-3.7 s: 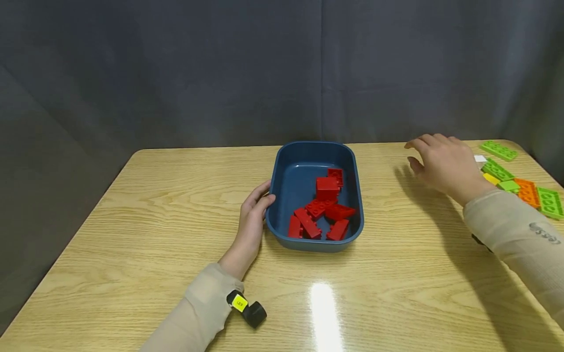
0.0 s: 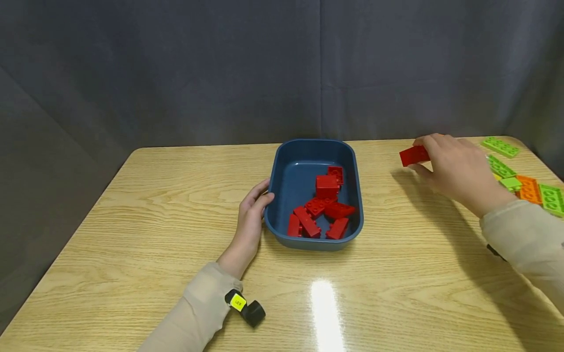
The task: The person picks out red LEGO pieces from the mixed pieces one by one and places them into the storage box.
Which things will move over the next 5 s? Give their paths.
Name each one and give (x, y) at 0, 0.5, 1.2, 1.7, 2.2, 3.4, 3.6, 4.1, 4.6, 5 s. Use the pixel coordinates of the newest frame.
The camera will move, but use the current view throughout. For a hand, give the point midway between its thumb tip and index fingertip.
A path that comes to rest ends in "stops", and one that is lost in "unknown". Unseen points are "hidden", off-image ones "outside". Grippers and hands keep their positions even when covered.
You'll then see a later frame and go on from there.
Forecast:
chunky red LEGO brick: (415, 155) (392, 155) (367, 162) (347, 181) (337, 197) (324, 212) stops
right hand: (409, 160) (387, 157) (364, 164) (343, 182) (334, 195) (321, 207) (321, 206) (329, 193) (346, 182) (363, 164)

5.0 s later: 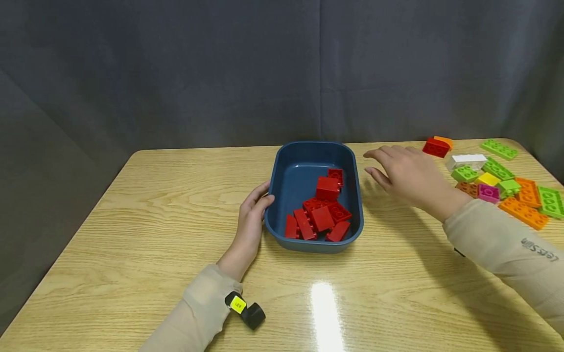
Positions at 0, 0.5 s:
right hand: (363, 166) (390, 156)

